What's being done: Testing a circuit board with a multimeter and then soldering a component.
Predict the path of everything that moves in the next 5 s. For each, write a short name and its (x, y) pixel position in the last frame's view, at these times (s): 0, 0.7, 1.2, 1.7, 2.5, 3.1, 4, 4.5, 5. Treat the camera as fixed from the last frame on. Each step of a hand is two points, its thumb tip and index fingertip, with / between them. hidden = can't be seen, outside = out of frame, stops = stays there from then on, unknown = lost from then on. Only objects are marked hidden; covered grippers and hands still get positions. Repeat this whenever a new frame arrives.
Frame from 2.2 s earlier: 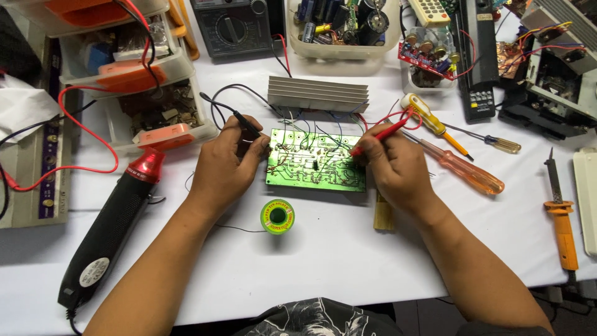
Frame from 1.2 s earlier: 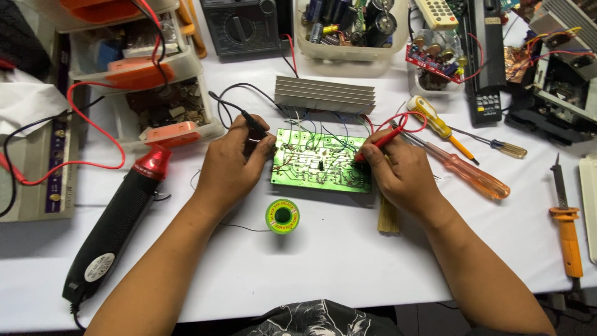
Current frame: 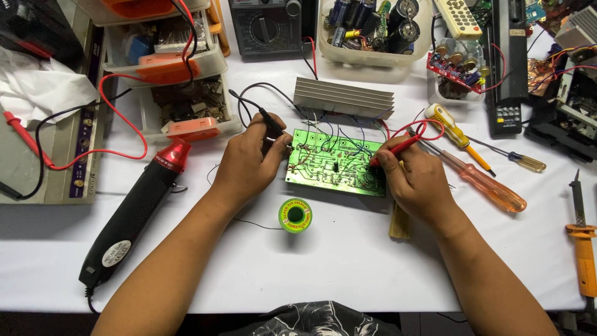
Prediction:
red multimeter probe: (396, 149) (396, 136) (394, 139) (394, 141) (393, 142) (389, 144) (416, 133) (411, 142) (408, 144)
right hand: (384, 147)/(380, 152) (386, 134)/(379, 144) (382, 137)/(374, 147) (382, 140)/(376, 146) (380, 141)/(376, 144) (370, 149)/(373, 146) (399, 137)/(397, 137) (393, 144)/(390, 146) (389, 146)/(388, 147)

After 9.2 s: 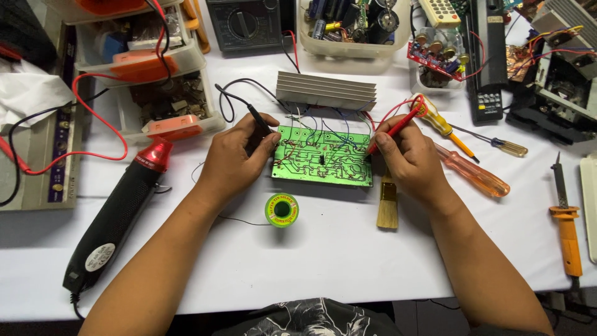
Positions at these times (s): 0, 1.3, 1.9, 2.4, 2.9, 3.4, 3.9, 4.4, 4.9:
red multimeter probe: (395, 130) (389, 135) (389, 134) (389, 134) (385, 137) (388, 141) (383, 140) (380, 142) (378, 142)
right hand: (378, 134)/(377, 137) (372, 140)/(372, 139) (371, 135)/(371, 137) (370, 137)/(370, 138) (367, 141)/(368, 140) (367, 143)/(364, 143) (365, 143)/(361, 143) (362, 145)/(361, 144) (360, 148)/(358, 147)

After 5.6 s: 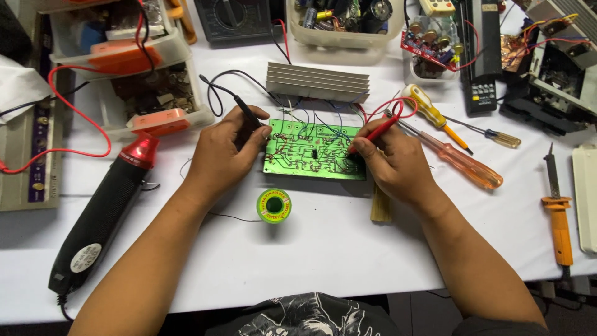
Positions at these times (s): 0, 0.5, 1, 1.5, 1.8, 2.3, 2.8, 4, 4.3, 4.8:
red multimeter probe: (375, 133) (370, 138) (366, 141) stops
right hand: (356, 135)/(356, 135) (351, 142)/(346, 142) (349, 145)/(346, 145) (349, 146)/(345, 145) (348, 147)/(345, 145) (347, 145)/(345, 144) (349, 145)/(347, 145) (346, 144)/(345, 146) (347, 145)/(346, 145) (346, 149)/(345, 146)

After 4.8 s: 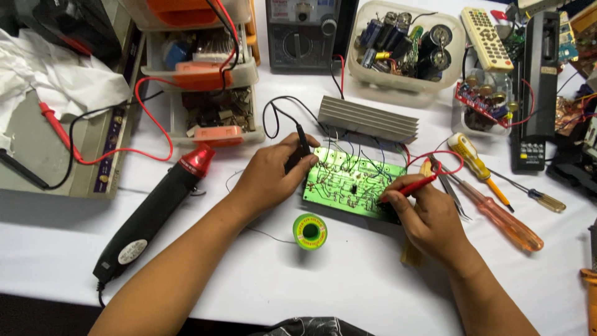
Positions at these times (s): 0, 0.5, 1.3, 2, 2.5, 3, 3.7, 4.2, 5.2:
red multimeter probe: (409, 189) (410, 194) (426, 193) (423, 195) (424, 190) (427, 183) (420, 183) stops
left hand: (316, 158)/(317, 144) (314, 159)/(314, 150) (318, 155)/(319, 145) (324, 158)/(326, 146) (325, 162)/(324, 151) (327, 160)/(326, 153) (321, 151)/(316, 146) (320, 150)/(317, 145) (321, 156)/(320, 149)
right hand: (389, 190)/(388, 186) (394, 197)/(385, 197) (408, 196)/(398, 194) (401, 194)/(395, 183) (407, 191)/(404, 182) (402, 184)/(397, 176) (398, 180)/(391, 178) stops

